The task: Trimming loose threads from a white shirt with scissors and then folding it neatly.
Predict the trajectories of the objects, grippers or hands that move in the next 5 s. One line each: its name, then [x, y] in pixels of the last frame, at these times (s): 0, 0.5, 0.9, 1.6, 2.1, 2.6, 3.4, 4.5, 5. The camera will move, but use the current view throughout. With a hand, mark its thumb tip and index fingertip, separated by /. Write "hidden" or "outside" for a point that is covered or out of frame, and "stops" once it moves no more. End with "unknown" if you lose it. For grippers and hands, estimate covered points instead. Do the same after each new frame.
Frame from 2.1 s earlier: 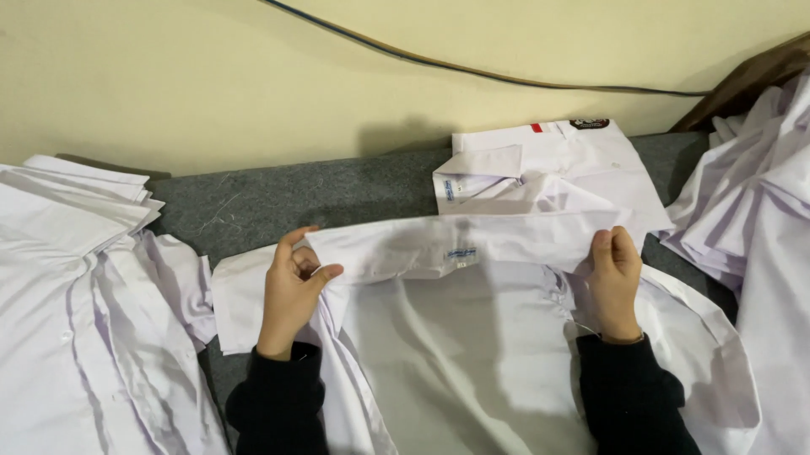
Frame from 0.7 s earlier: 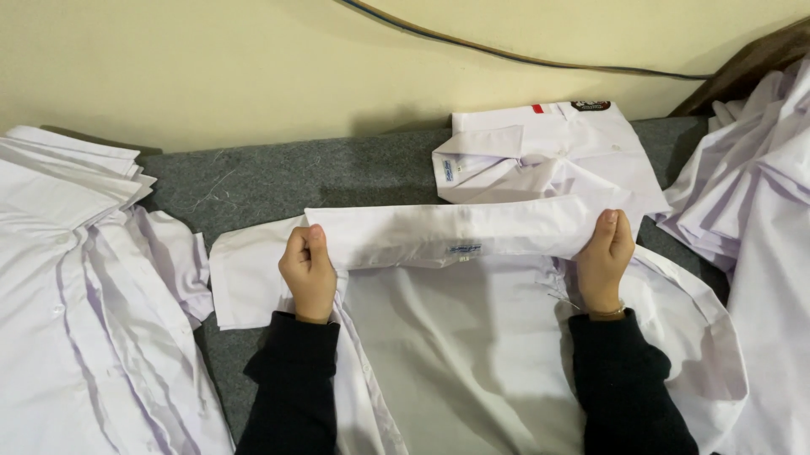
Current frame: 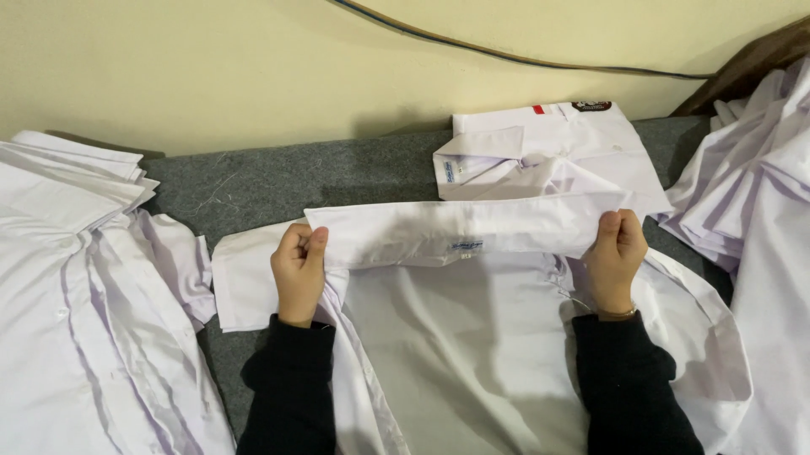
white short-sleeved shirt with badge: [462, 335] [462, 335] [464, 336] [463, 336] [464, 336] [462, 334] [473, 340] [477, 321] [467, 327]
left hand: [320, 229]/[319, 247] [330, 253]/[305, 238] [341, 268]/[327, 236] [340, 251]/[328, 233] [335, 245]/[326, 247] [334, 240]/[325, 247] [372, 247]/[361, 221] [461, 230]/[447, 228] [456, 223]/[448, 229]
right hand: [618, 210]/[603, 235] [607, 221]/[608, 223] [583, 241]/[598, 209] [586, 223]/[590, 213] [588, 221]/[589, 221] [588, 221]/[586, 224] [591, 220]/[587, 223] [566, 219]/[587, 200] [457, 233]/[465, 198]

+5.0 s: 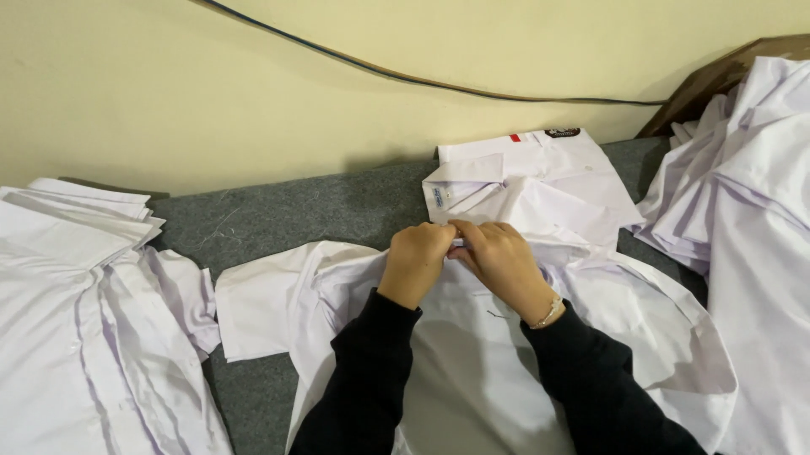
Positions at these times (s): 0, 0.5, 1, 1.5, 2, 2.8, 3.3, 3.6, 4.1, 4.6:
left hand: [448, 246]/[441, 252] [456, 238]/[449, 239] [448, 236]/[443, 233] [434, 231]/[430, 229] [437, 234]/[429, 232] [444, 241]/[444, 240] [396, 258]/[393, 248] [366, 264]/[361, 251] [337, 281]/[328, 268] [382, 261]/[374, 239]
right hand: [449, 255]/[455, 223] [481, 243]/[483, 236] [506, 240]/[507, 236] [551, 235]/[550, 226] [555, 236]/[566, 235] [458, 240]/[465, 238] [458, 231]/[469, 230] [448, 218]/[459, 212] stops

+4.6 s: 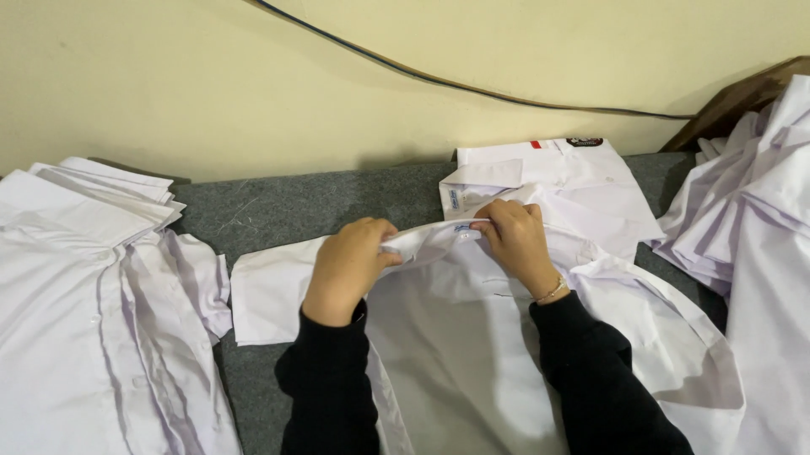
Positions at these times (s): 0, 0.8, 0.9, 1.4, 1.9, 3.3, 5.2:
white short-sleeved shirt with badge: [471, 339] [472, 338] [471, 337] [479, 341] [484, 343] [500, 381] [467, 348]
left hand: [396, 260]/[390, 237] [354, 268]/[353, 261] [345, 262]/[341, 253] [468, 237]/[460, 225] [448, 215]/[444, 208] outside [408, 206]/[412, 198]
right hand: [469, 225]/[480, 220] [472, 226]/[482, 221] [474, 225]/[483, 220] [471, 231]/[481, 221] [626, 309]/[664, 265] [680, 431]/[685, 429] outside

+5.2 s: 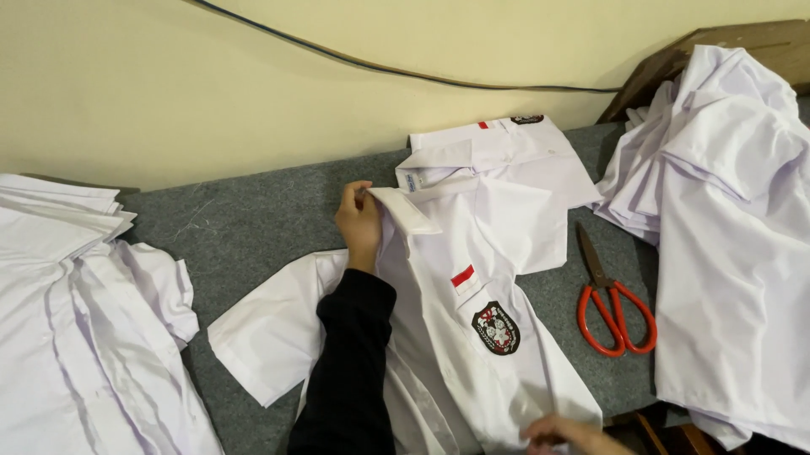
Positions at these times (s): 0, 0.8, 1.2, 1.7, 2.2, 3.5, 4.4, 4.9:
left hand: [368, 195]/[372, 187] [380, 205]/[385, 191] [393, 190]/[391, 188] [382, 199]/[385, 198] [419, 208]/[430, 197] [413, 210]/[412, 189] [417, 213]/[419, 195] [416, 209]/[421, 194]
right hand: [553, 436]/[536, 412] [527, 207]/[530, 199] [586, 208]/[600, 215] [654, 236]/[652, 240] [618, 221]/[625, 211] [487, 185]/[491, 173] [434, 206]/[429, 195] [438, 202]/[439, 198]

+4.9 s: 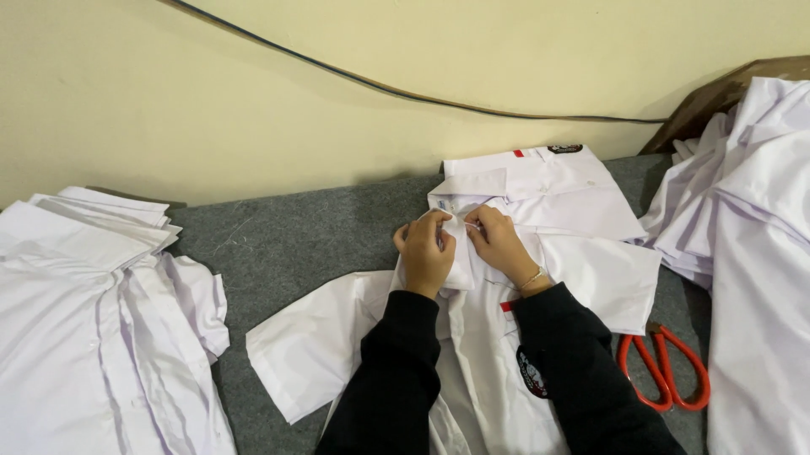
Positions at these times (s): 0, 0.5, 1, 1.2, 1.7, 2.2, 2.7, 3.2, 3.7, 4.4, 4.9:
white short-sleeved shirt with badge: [466, 348] [466, 350] [466, 349] [466, 349] [466, 347] [459, 349] [459, 353] [464, 361] [447, 356] [446, 349] [442, 340]
left hand: [443, 235]/[449, 220] [443, 235]/[449, 224] [443, 235]/[451, 232] [445, 236]/[451, 233] [444, 234]/[447, 224] [392, 265]/[390, 260] [395, 267]/[391, 265] [307, 339]/[295, 327] [247, 327]/[222, 336] [242, 315]/[195, 299] [370, 244]/[363, 236]
right hand: [465, 228]/[467, 224] [465, 229]/[471, 223] [484, 223]/[489, 225] [484, 224]/[485, 222] [471, 223]/[478, 219] [384, 292]/[397, 281] [400, 280]/[417, 278] [444, 248]/[437, 234] [430, 256]/[418, 236] [429, 243]/[417, 224] [430, 244]/[419, 220]

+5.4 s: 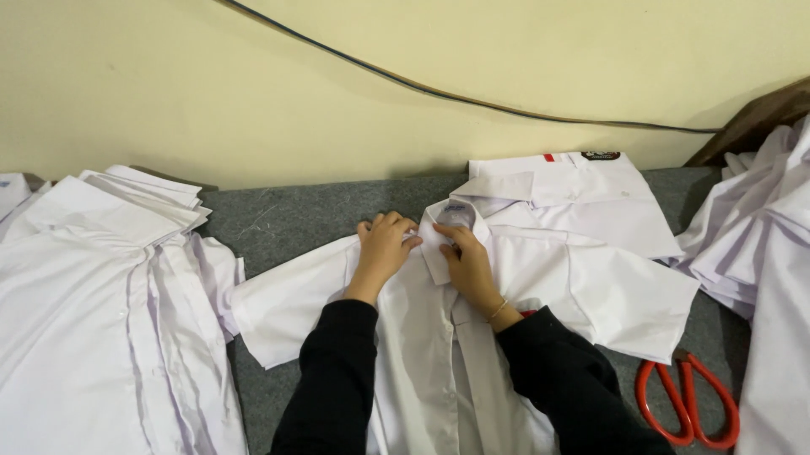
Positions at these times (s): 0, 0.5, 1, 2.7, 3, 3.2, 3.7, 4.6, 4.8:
white short-sleeved shirt with badge: [449, 341] [450, 340] [446, 361] [453, 368] [458, 367] [461, 369] [468, 368] [465, 346] [466, 346]
left hand: [418, 240]/[415, 232] [415, 234]/[416, 220] [322, 434]/[310, 451] outside outside outside [474, 251]/[468, 245] [474, 232]/[463, 232] [476, 233]/[466, 231]
right hand: [442, 245]/[433, 224] [440, 247]/[431, 224] [440, 250]/[433, 228] [451, 239]/[443, 220] [449, 240]/[444, 219] [457, 229]/[454, 208] [518, 203]/[517, 193] [522, 231]/[522, 225] [513, 229]/[515, 220]

